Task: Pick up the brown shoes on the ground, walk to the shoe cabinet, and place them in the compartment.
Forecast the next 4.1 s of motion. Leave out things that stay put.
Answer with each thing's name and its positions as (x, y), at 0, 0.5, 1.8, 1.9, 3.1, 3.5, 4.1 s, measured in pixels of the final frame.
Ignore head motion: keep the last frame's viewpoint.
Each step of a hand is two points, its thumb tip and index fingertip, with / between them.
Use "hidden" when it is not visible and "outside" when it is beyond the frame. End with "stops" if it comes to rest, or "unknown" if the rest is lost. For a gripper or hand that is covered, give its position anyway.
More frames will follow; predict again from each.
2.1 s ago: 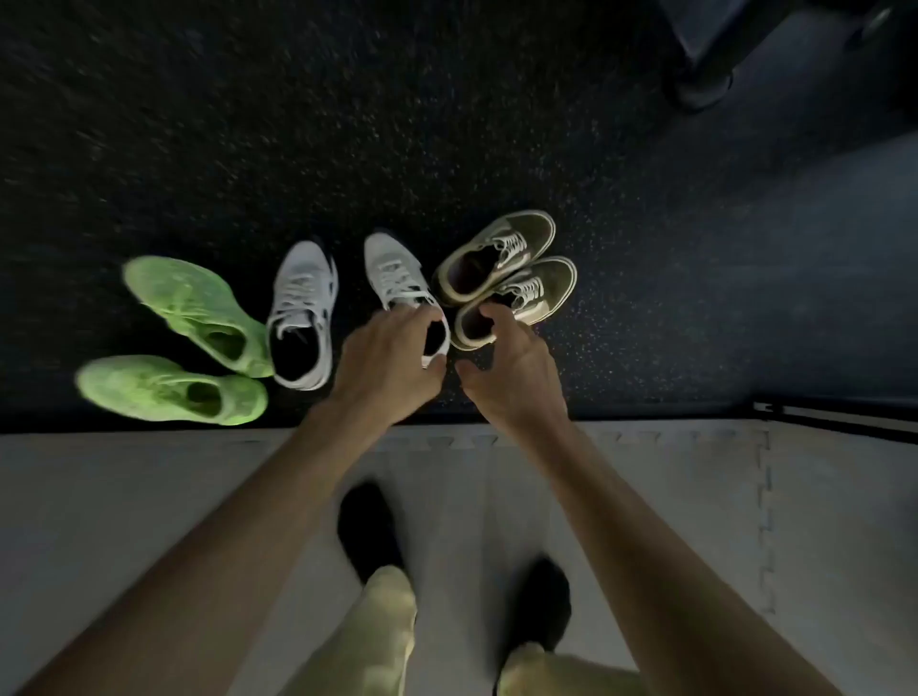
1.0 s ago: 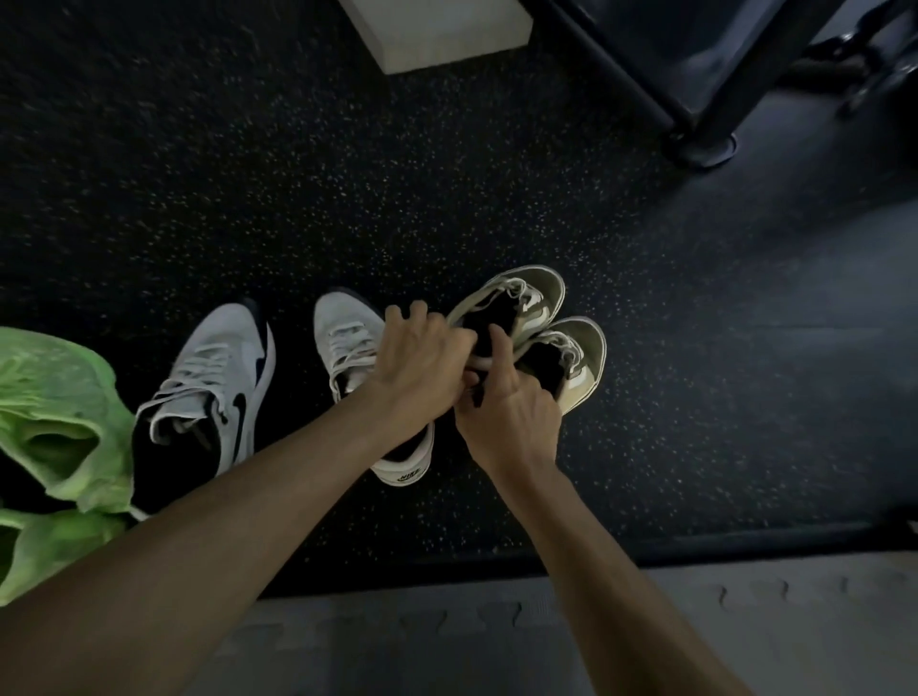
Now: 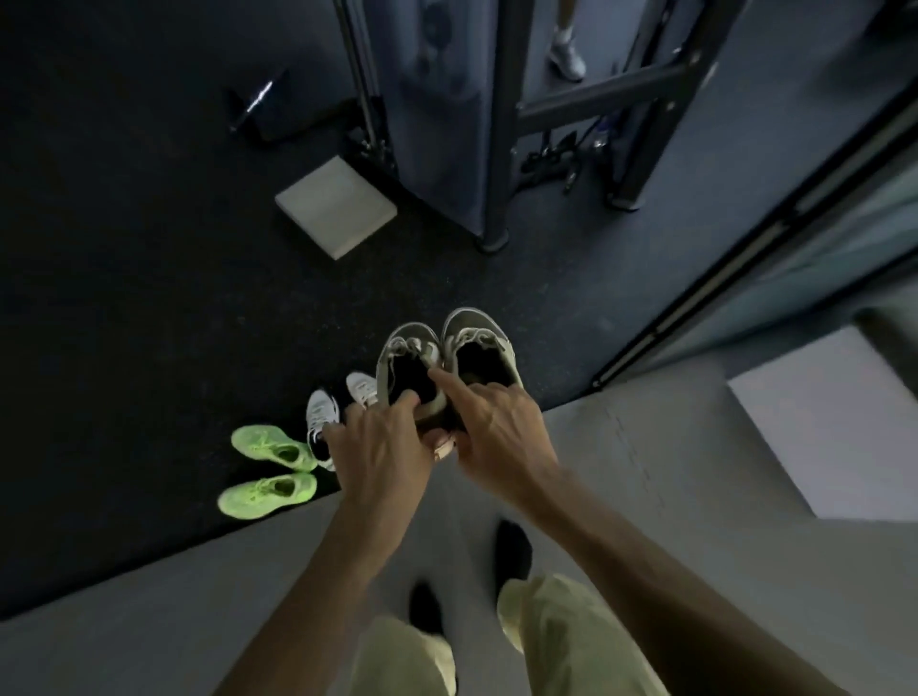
brown canvas sneaker: (412, 376) (716, 622) outside outside outside outside outside
brown canvas sneaker: (482, 363) outside outside outside outside outside outside
left hand: (450, 435)/(423, 415) outside outside outside outside outside outside
right hand: (460, 431)/(439, 368) outside/(827, 691) outside outside outside outside outside

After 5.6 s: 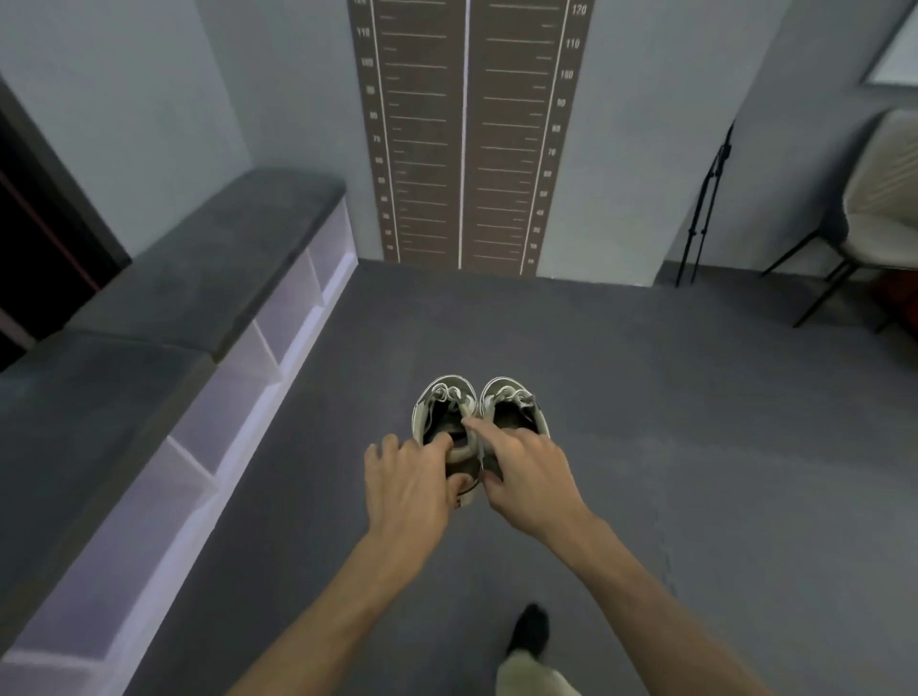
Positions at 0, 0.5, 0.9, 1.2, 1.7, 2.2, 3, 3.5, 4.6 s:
brown canvas sneaker: (446, 423) (431, 233) (415, 179) (406, 167) (398, 161) (374, 192) (334, 263) (328, 264) (348, 191)
brown canvas sneaker: (512, 420) (466, 225) (442, 171) (428, 158) (408, 147) (381, 182) (342, 252) (335, 254) (351, 186)
left hand: (471, 456)/(449, 439) (453, 235)/(438, 232) (433, 177)/(421, 176) (425, 160)/(413, 160) (415, 153)/(405, 158) (390, 189)/(384, 191) (352, 259)/(343, 259) (348, 262)/(341, 262) (374, 211)/(362, 215)
right hand: (490, 453)/(468, 402) (464, 237)/(443, 211) (442, 177)/(425, 160) (431, 160)/(414, 146) (417, 150)/(400, 145) (392, 189)/(375, 183) (354, 257)/(342, 252) (350, 260)/(338, 254) (375, 213)/(357, 210)

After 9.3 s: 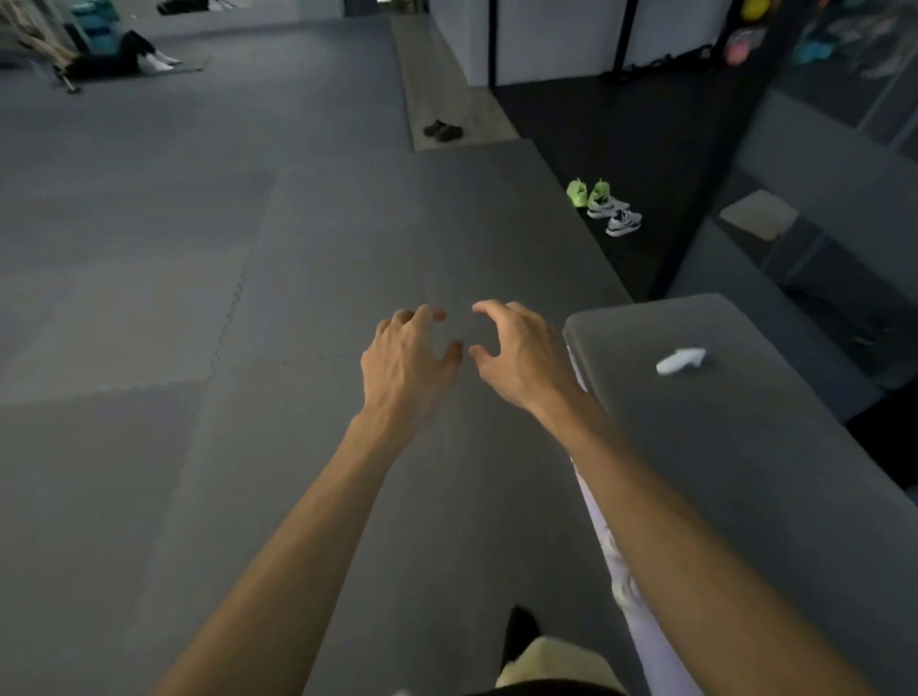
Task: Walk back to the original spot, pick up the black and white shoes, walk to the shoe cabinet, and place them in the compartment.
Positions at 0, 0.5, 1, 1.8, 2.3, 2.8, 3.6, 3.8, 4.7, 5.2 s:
black and white sneaker: (607, 208) (607, 208) (607, 208) (607, 208) (607, 208) (607, 208) (609, 207) (608, 210) (627, 115) (639, 56)
black and white sneaker: (624, 224) (624, 224) (624, 224) (624, 224) (624, 224) (624, 224) (626, 223) (620, 220) (640, 119) (635, 56)
left hand: (461, 337)/(444, 309) (453, 159)/(443, 147) (503, 92)/(502, 85) (572, 66)/(574, 63) (606, 102)/(608, 100) (601, 184)/(604, 181) (598, 211)/(603, 207) (599, 213)/(603, 209) (614, 113)/(621, 109) (601, 50)/(616, 47)
right hand: (473, 344)/(478, 302) (459, 169)/(464, 149) (505, 102)/(514, 90) (573, 73)/(584, 69) (609, 104)/(618, 102) (604, 188)/(612, 186) (604, 219)/(609, 216) (601, 213)/(606, 212) (615, 112)/(628, 107) (608, 45)/(629, 35)

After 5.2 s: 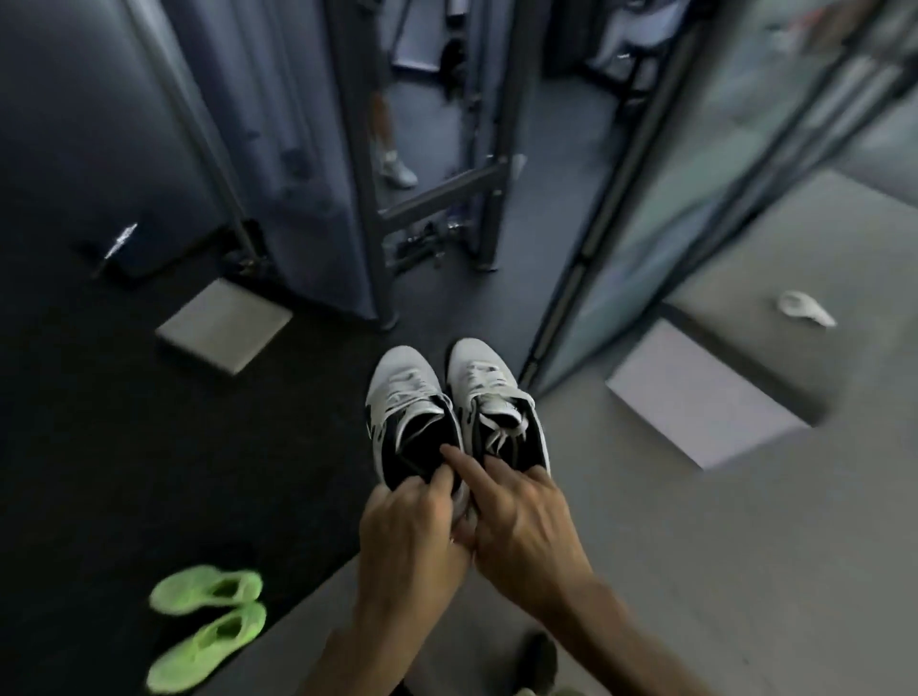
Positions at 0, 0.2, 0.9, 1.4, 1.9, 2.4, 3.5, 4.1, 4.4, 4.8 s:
black and white sneaker: (413, 423) (665, 413) outside outside outside outside outside outside outside outside
black and white sneaker: (496, 412) (743, 435) outside outside outside outside outside outside outside outside
left hand: (462, 545)/(448, 491) (685, 536)/(672, 489) outside outside outside outside outside outside outside outside
right hand: (464, 518)/(445, 445) (711, 536)/(693, 446) outside outside outside outside outside outside outside outside

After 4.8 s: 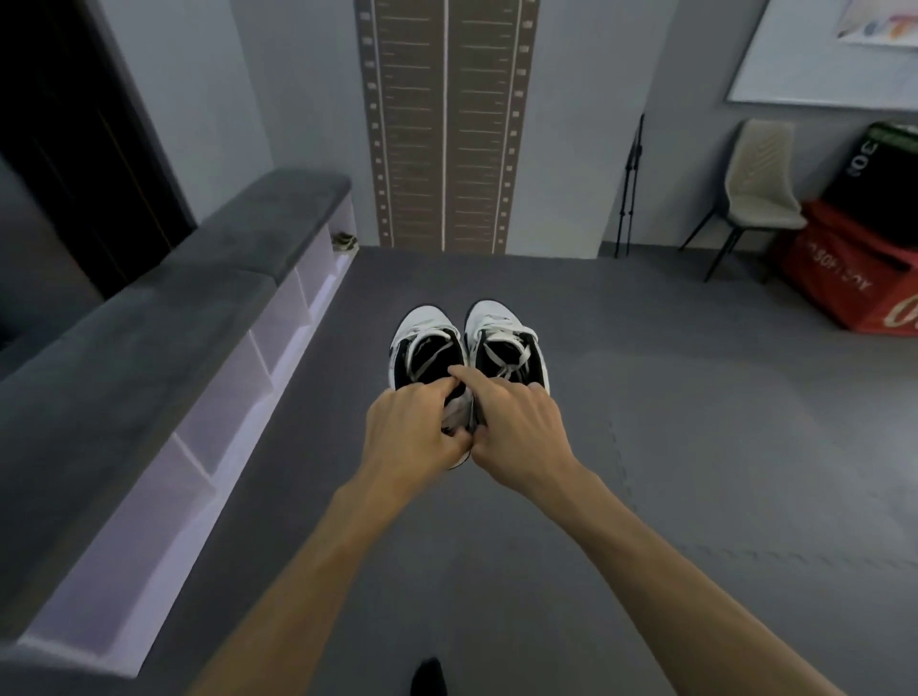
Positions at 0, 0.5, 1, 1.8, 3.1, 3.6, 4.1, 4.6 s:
black and white sneaker: (427, 362) (475, 208) (467, 162) (432, 118) (368, 171) (348, 237) (331, 251) (329, 251)
black and white sneaker: (505, 356) (518, 207) (493, 157) (449, 112) (372, 165) (352, 229) (334, 245) (332, 245)
left hand: (463, 427)/(461, 403) (492, 236)/(491, 226) (484, 181)/(482, 176) (448, 131)/(443, 128) (384, 172)/(378, 174) (361, 238)/(354, 238) (343, 254)/(335, 252) (341, 255)/(334, 255)
right hand: (484, 429)/(455, 366) (504, 236)/(490, 205) (491, 182)/(476, 162) (451, 126)/(438, 116) (384, 173)/(370, 170) (360, 237)/(349, 234) (342, 255)/(331, 249) (341, 256)/(329, 250)

